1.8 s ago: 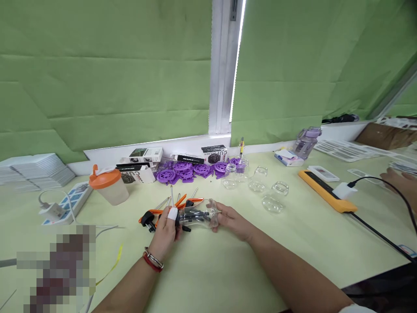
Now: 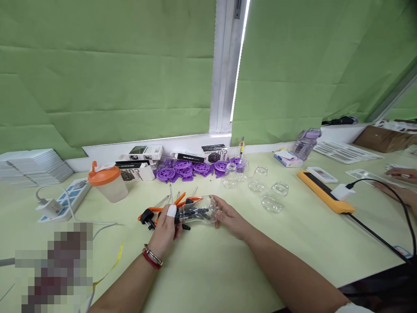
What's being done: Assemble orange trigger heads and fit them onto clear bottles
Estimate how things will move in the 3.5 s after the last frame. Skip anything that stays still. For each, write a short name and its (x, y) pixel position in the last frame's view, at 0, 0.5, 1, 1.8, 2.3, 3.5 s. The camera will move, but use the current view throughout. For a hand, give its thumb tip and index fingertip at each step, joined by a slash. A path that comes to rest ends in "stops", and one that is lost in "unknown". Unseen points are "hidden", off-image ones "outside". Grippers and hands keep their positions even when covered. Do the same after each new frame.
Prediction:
right hand: (216, 211)/(209, 195) (216, 213)/(209, 196) (214, 222)/(211, 193) (215, 220)/(212, 193) (216, 211)/(207, 203) (216, 221)/(212, 193)

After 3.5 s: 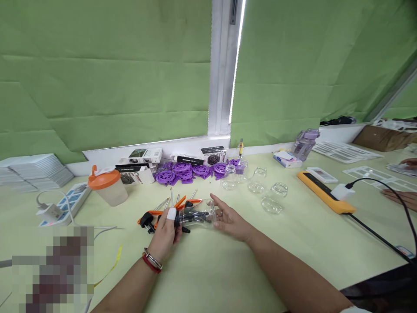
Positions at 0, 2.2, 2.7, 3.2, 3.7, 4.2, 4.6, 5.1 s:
right hand: (215, 224)/(212, 195) (216, 224)/(212, 194) (217, 215)/(208, 202) (215, 223)/(210, 197) (217, 212)/(208, 202) (214, 224)/(210, 197) (214, 221)/(209, 197) (214, 219)/(209, 197)

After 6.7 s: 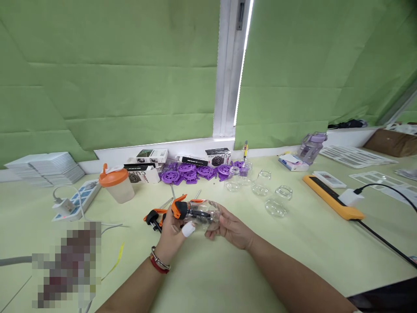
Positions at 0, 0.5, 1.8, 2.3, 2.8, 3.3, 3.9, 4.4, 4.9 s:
clear bottle: (205, 214) (169, 198) (147, 200) stops
orange and black trigger head: (180, 210) (151, 188) (142, 183) stops
clear bottle: (233, 181) (233, 181) (233, 181) (233, 181) (231, 179) (218, 195) (206, 211) (210, 211) (210, 217)
orange and black trigger head: (194, 204) (194, 204) (194, 205) (182, 210) (179, 206) (176, 205) (183, 212) (186, 212) (186, 216)
left hand: (191, 220)/(187, 206) (168, 198)/(159, 185) (175, 200)/(166, 187) (182, 201)/(183, 205) (177, 200)/(180, 201) (176, 200)/(177, 202) (186, 204)/(190, 207) (188, 204)/(191, 209) (184, 203)/(189, 214)
right hand: (220, 217)/(208, 204) (216, 220)/(210, 203) (213, 215)/(210, 217) (222, 197)/(234, 185) (224, 187)/(236, 179) (228, 204)/(223, 186) (220, 218)/(208, 200) (218, 225)/(216, 198) (217, 231)/(216, 201)

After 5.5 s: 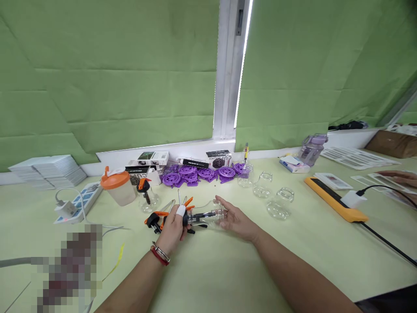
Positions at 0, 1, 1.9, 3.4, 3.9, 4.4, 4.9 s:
right hand: (222, 222)/(215, 197) (223, 218)/(216, 198) (223, 209)/(214, 206) (222, 209)/(213, 207) (219, 220)/(215, 197) (222, 217)/(214, 199) (219, 212)/(214, 202)

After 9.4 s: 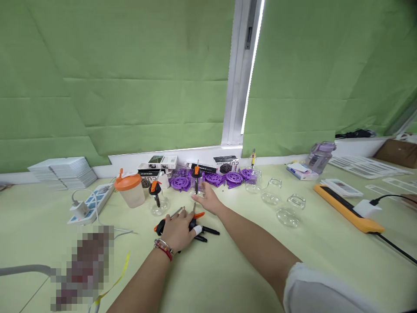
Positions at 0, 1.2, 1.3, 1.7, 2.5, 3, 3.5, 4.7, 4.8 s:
clear bottle: (198, 189) (188, 197) stops
orange and black trigger head: (197, 172) (185, 181) stops
clear bottle: (291, 211) (291, 211) (291, 211) (289, 208) (235, 209) (236, 208) (247, 203) (230, 219) (230, 218)
orange and black trigger head: (195, 226) (195, 226) (195, 226) (200, 231) (202, 231) (204, 230) (202, 212) (208, 218) (208, 218)
left hand: (200, 226)/(195, 213) (200, 238)/(200, 214) (198, 239)/(202, 216) (196, 238)/(204, 224) (196, 237)/(202, 228) (193, 237)/(213, 226) (202, 221)/(206, 205) (208, 218)/(207, 206) (207, 217)/(205, 205)
right hand: (193, 197)/(199, 184) (264, 210)/(285, 195) (276, 211)/(305, 198) (276, 214)/(294, 206) (230, 224)/(236, 204) (229, 225)/(234, 204) (249, 216)/(244, 194) (237, 228)/(229, 209) (237, 228)/(229, 209)

